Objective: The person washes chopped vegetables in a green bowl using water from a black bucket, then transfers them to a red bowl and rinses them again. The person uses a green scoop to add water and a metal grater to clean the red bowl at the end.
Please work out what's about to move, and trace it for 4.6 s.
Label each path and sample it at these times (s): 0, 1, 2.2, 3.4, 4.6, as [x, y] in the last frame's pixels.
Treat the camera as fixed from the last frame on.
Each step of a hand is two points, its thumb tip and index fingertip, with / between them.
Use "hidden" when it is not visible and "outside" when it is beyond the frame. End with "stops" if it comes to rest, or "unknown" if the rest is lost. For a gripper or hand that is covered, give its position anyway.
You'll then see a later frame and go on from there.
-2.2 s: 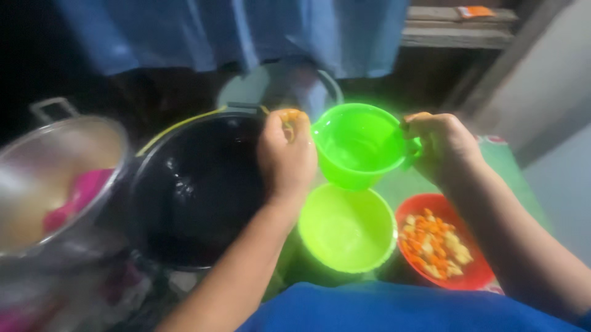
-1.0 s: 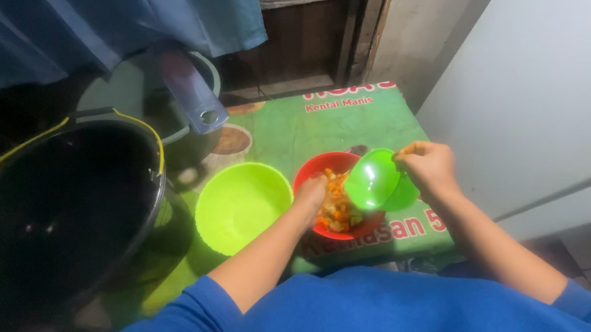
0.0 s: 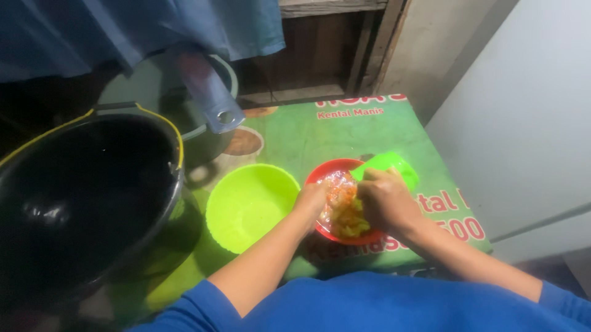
green plastic scoop: [388, 170] [103, 189] [131, 199] [116, 204] [116, 204]
chopped carrots and potatoes: [345, 208] [345, 208] [345, 208] [344, 201] [347, 194]
left hand: [327, 181]/[333, 192] [241, 206]/[241, 207] [260, 212]/[266, 205] [340, 222]/[333, 191] [346, 213]/[330, 172]
right hand: [367, 195]/[365, 199] [109, 184]/[102, 175] [166, 203]/[156, 191] [351, 224]/[352, 192] [353, 212]/[343, 172]

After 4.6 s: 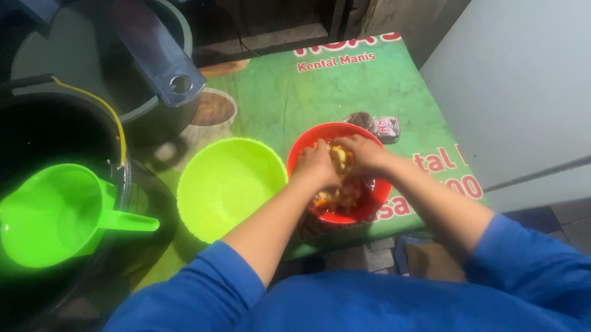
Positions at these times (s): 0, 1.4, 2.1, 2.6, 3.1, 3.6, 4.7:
chopped carrots and potatoes: [339, 169] [333, 166] [332, 169] [337, 157] [331, 166] [338, 163] [328, 163]
left hand: [339, 187]/[318, 140] [333, 187]/[316, 153] [332, 205]/[322, 154] [333, 173]/[311, 147] [334, 190]/[318, 154] [334, 189]/[318, 143] [332, 205]/[320, 151]
right hand: [346, 185]/[333, 139] [342, 187]/[336, 157] [338, 204]/[334, 152] [346, 172]/[338, 138] [342, 194]/[343, 158] [339, 176]/[333, 141] [339, 203]/[331, 148]

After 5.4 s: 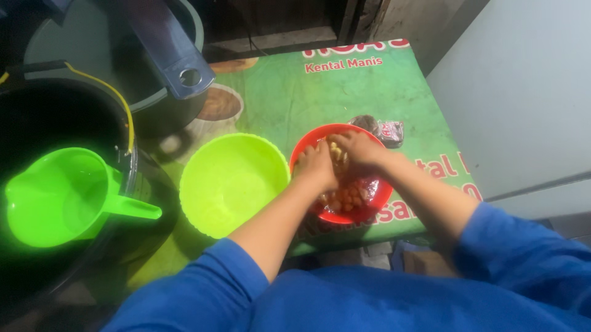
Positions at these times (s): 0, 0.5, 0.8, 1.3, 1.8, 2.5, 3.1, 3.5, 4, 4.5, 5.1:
chopped carrots and potatoes: [340, 164] [331, 167] [339, 160] [336, 168] [335, 162] [341, 157] [337, 171] [349, 153] [350, 154] [278, 161] [236, 194]
left hand: [333, 188]/[320, 142] [334, 183]/[308, 145] [337, 178]/[317, 148] [335, 189]/[316, 153] [333, 188]/[319, 149] [335, 173]/[316, 147] [333, 194]/[322, 148] [344, 178]/[336, 134] [345, 180]/[335, 137] [279, 191]/[265, 147] [246, 183]/[240, 172]
right hand: [342, 185]/[330, 133] [341, 180]/[341, 161] [345, 160]/[339, 134] [338, 191]/[343, 164] [341, 182]/[329, 139] [350, 169]/[343, 135] [343, 193]/[333, 160] [354, 177]/[347, 146] [354, 179]/[348, 147] [290, 182]/[281, 151] [299, 150]/[291, 138]

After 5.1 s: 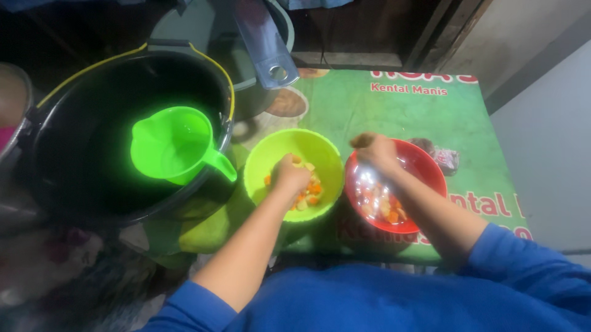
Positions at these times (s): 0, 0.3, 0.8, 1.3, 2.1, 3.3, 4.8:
left hand: [307, 173]/[302, 162] [335, 173]/[332, 158] [387, 214]/[383, 160] [382, 209]/[374, 168] [385, 168]/[381, 152] [347, 188]/[346, 171] [355, 194]/[356, 180]
right hand: [358, 155]/[352, 143] [360, 186]/[363, 168] [396, 213]/[384, 170] [386, 215]/[389, 179] [400, 182]/[391, 154] [355, 192]/[364, 174] [375, 219]/[365, 213]

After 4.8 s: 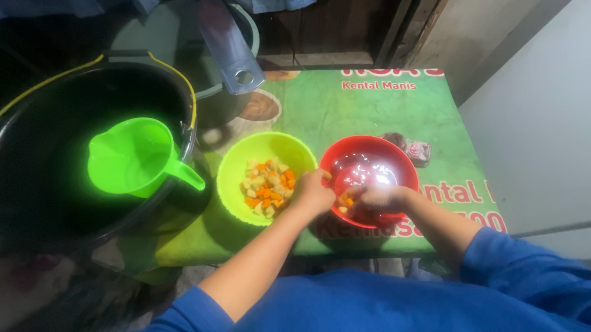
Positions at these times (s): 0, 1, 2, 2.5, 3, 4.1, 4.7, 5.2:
red plastic bowl: [368, 182] [368, 182] [368, 182] [368, 182] [369, 181] [311, 74] outside outside
left hand: [327, 191]/[328, 177] [274, 162]/[268, 166] [266, 171]/[259, 165] [290, 177]/[293, 177] [341, 208]/[341, 196] [261, 96]/[254, 87] [162, 28]/[168, 24] [175, 27]/[166, 31]
right hand: [349, 213]/[340, 209] [306, 171]/[299, 161] [294, 178]/[288, 167] [334, 168]/[338, 155] [404, 193]/[409, 191] [375, 77]/[366, 83] [275, 2]/[271, 2] outside

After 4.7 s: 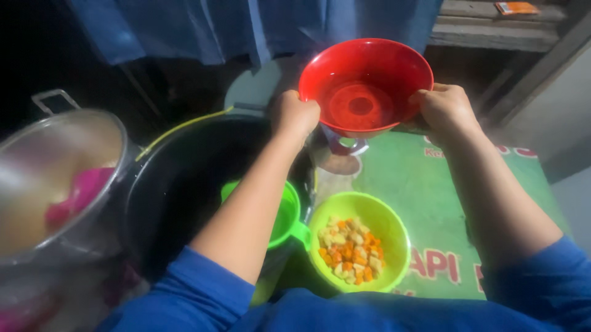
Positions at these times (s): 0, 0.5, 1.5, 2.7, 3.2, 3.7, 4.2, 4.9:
red plastic bowl: [366, 88] [348, 70] [333, 65] [395, 79] [456, 187] [478, 264] [457, 278] [451, 278]
lime green bowl: [358, 243] [358, 243] [358, 243] [358, 243] [358, 243] [358, 243] [348, 237] [349, 218]
chopped carrots and potatoes: [350, 250] [350, 250] [350, 250] [350, 250] [350, 250] [350, 250] [357, 250] [356, 231]
left hand: [309, 105]/[310, 100] [309, 101]/[294, 100] [305, 106]/[293, 109] [348, 87]/[337, 68] [403, 197]/[397, 186] [428, 266]/[430, 264] [370, 276]/[367, 283] [353, 250]/[355, 250]
right hand: [417, 99]/[407, 96] [388, 77]/[386, 66] [374, 68]/[371, 51] [444, 96]/[439, 95] [509, 191]/[502, 195] [516, 271]/[507, 264] [501, 281]/[493, 276] [500, 284]/[492, 281]

